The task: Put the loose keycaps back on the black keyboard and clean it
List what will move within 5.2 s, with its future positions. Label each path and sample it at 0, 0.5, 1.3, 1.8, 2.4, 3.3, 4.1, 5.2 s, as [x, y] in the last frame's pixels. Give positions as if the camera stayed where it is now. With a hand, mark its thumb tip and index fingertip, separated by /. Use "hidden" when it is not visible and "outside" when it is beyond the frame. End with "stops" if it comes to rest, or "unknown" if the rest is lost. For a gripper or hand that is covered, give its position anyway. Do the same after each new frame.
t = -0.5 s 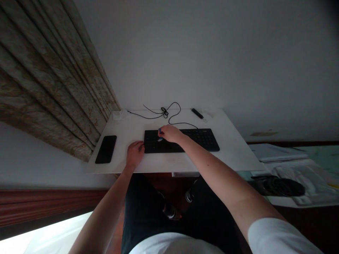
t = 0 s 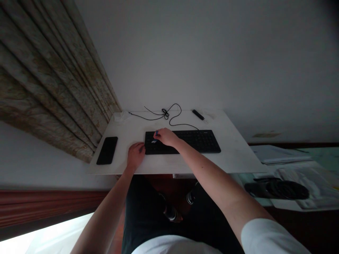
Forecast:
small blue cleaning brush: [155, 137] [159, 137] [170, 136] [176, 134] [172, 135] [178, 133] [185, 136] [196, 134]
right hand: [155, 137]/[154, 139] [159, 137]/[158, 139] [168, 136]/[167, 138] [173, 135]/[174, 137] [171, 135]/[170, 138] [177, 135]/[175, 137] [183, 137]/[183, 138] [194, 135]/[193, 137]

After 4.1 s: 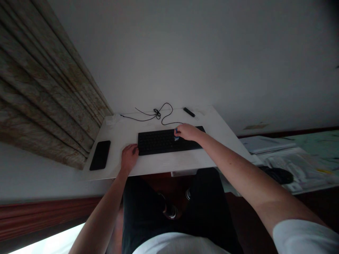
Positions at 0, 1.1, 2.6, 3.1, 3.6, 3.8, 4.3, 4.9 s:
small blue cleaning brush: [176, 134] [187, 131] [197, 131] [204, 130] [210, 129] [210, 128] [209, 129] [204, 131]
right hand: [175, 135]/[175, 137] [185, 133]/[184, 135] [196, 132]/[196, 135] [202, 132]/[202, 134] [207, 131]/[207, 134] [208, 130]/[206, 133] [206, 130]/[205, 133] [201, 132]/[199, 135]

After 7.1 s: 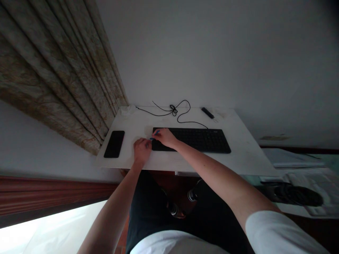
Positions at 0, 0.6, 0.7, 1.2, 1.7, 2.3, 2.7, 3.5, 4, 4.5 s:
small blue cleaning brush: [154, 135] [160, 137] [162, 136] [168, 137] [176, 137] [155, 136] [163, 136] [187, 137] [199, 137] [211, 138]
left hand: [149, 143]/[152, 143] [149, 144]/[152, 144] [149, 144]/[152, 144] [150, 144]/[152, 143] [151, 143]/[153, 141] [148, 143]/[148, 136] [150, 143]/[152, 141] stops
right hand: [153, 137]/[151, 139] [159, 138]/[158, 139] [160, 138]/[159, 139] [167, 138]/[166, 139] [175, 138]/[174, 140] [154, 137]/[152, 139] [162, 138]/[160, 139] [186, 139]/[185, 140] [197, 139]/[196, 140] [210, 139]/[208, 141]

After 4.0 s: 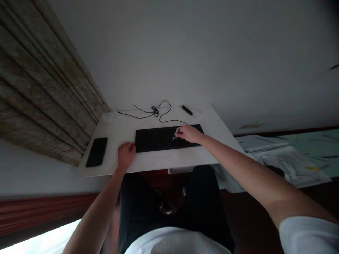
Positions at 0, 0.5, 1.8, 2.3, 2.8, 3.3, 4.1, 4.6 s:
small blue cleaning brush: [177, 134] [188, 134] [212, 130] [189, 126] [133, 138] [137, 140] [147, 138] [166, 136]
left hand: [134, 146]/[136, 145] [134, 146]/[136, 145] [134, 146]/[136, 145] [134, 146]/[136, 145] [127, 147]/[127, 141] [128, 148]/[128, 142] [132, 146]/[135, 144] [133, 146]/[136, 145]
right hand: [176, 136]/[175, 137] [187, 135]/[186, 137] [209, 133]/[208, 135] [186, 128]/[185, 130] [132, 139]/[131, 141] [135, 141]/[134, 143] [147, 139]/[146, 141] [165, 137]/[164, 139]

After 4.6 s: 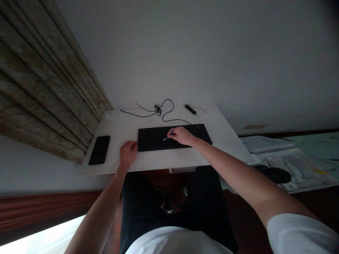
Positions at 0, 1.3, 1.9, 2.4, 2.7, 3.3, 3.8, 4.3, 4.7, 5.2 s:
small blue cleaning brush: [169, 135] [220, 128] [161, 133] [139, 141] [143, 140] [142, 140] [155, 138] [148, 140] [154, 136] [143, 141]
right hand: [168, 136]/[167, 138] [217, 130]/[215, 132] [159, 134]/[157, 136] [136, 142]/[135, 144] [142, 142]/[140, 144] [140, 142]/[138, 143] [152, 139]/[151, 141] [148, 142]/[147, 143] [152, 138]/[151, 140] [141, 142]/[140, 143]

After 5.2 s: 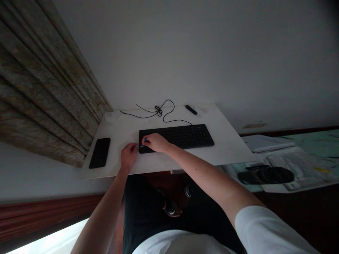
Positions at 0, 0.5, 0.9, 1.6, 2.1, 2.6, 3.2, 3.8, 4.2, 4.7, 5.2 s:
small blue cleaning brush: [144, 143] [160, 141] [171, 140] [196, 137] [216, 136] [205, 131] [139, 143] [154, 142] [170, 140] [198, 137] [221, 133]
right hand: [143, 144]/[141, 145] [158, 143]/[157, 144] [170, 141]/[168, 143] [195, 139]/[193, 141] [215, 136]/[214, 139] [202, 133]/[201, 134] [138, 144]/[137, 146] [153, 143]/[151, 144] [169, 142]/[167, 143] [197, 139]/[195, 141] [216, 135]/[215, 137]

